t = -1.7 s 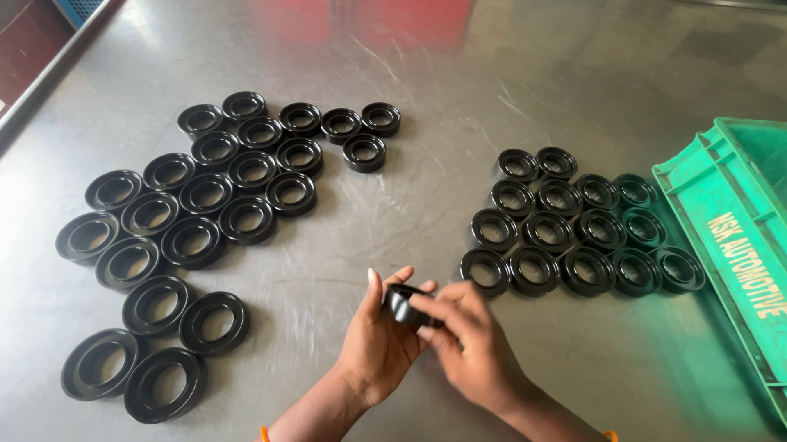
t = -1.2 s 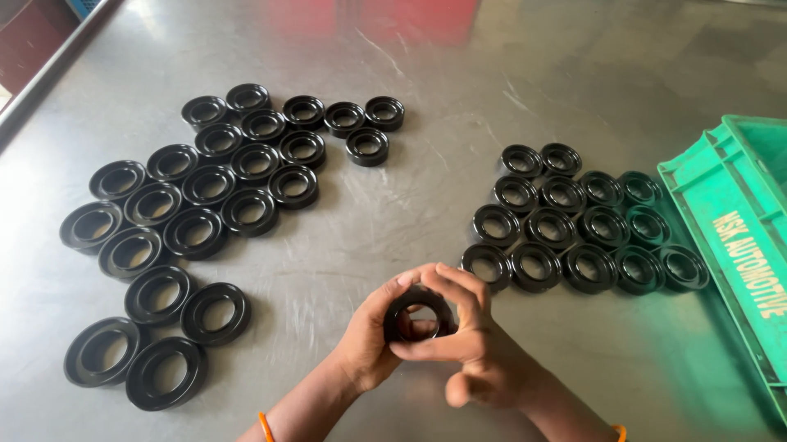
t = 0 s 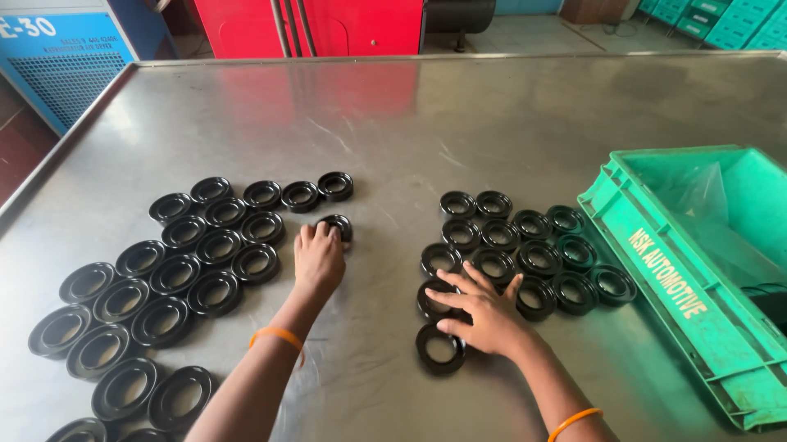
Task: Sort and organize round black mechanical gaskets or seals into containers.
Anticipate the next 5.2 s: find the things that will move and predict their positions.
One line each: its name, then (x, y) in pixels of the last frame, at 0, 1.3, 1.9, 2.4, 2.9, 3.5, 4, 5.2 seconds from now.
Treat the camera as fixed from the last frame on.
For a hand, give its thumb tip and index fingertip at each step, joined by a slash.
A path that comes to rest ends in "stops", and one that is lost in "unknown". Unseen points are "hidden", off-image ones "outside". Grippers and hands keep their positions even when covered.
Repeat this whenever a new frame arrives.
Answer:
black round seal: (440, 347) (440, 347) (440, 347) (440, 347) (441, 329) (442, 317) (448, 313) (448, 313)
black round seal: (333, 230) (394, 372) (373, 354) (369, 380) (405, 354) (486, 356) stops
black round seal: (334, 185) (334, 185) (334, 185) (334, 185) (334, 185) (331, 201) (385, 340) (384, 380)
left hand: (345, 246)/(336, 236) (414, 398)/(417, 385) (345, 344)/(385, 341) (350, 340)/(394, 333) (419, 376)/(405, 297) (334, 218)/(331, 202) (395, 365)/(399, 349) (408, 410)/(409, 387)
right hand: (440, 332)/(429, 297) (419, 363)/(397, 325) (398, 362)/(391, 349) (389, 421)/(372, 361) (409, 349)/(409, 292) (449, 314)/(443, 282) (406, 335)/(393, 335) (409, 363)/(388, 335)

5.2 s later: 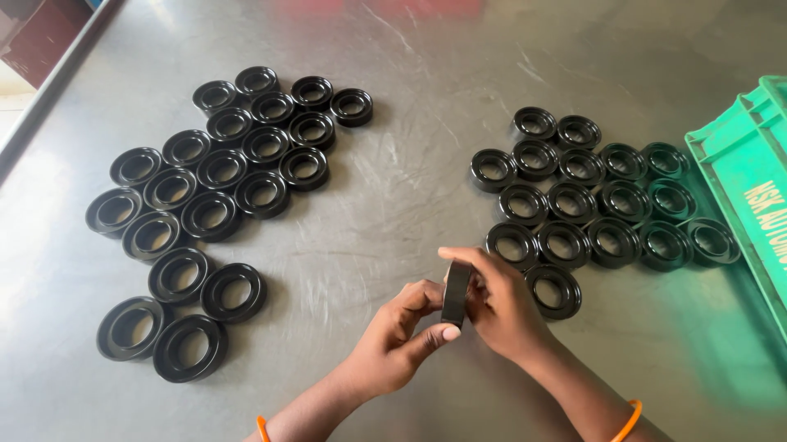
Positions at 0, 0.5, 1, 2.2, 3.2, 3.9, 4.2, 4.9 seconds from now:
black round seal: (456, 293) (423, 282) (420, 311) (527, 230) hidden hidden hidden hidden
stack of black seals: hidden hidden hidden hidden (518, 253) (773, 202) (753, 223) (770, 190)
stack of black seals: hidden hidden hidden (539, 258) (722, 281) outside outside outside
left hand: (455, 332)/(458, 311) (379, 268)/(420, 274) (396, 265)/(442, 270) (494, 278)/(493, 247) (553, 243)/(542, 203) outside/(782, 192) (769, 215)/(757, 209) (529, 215)/(524, 182)
right hand: (458, 290)/(441, 259) (439, 291)/(431, 274) (411, 345)/(416, 289) (519, 291)/(515, 254) (711, 288)/(713, 236) (775, 228)/(754, 224) outside/(756, 222) (733, 279)/(728, 253)

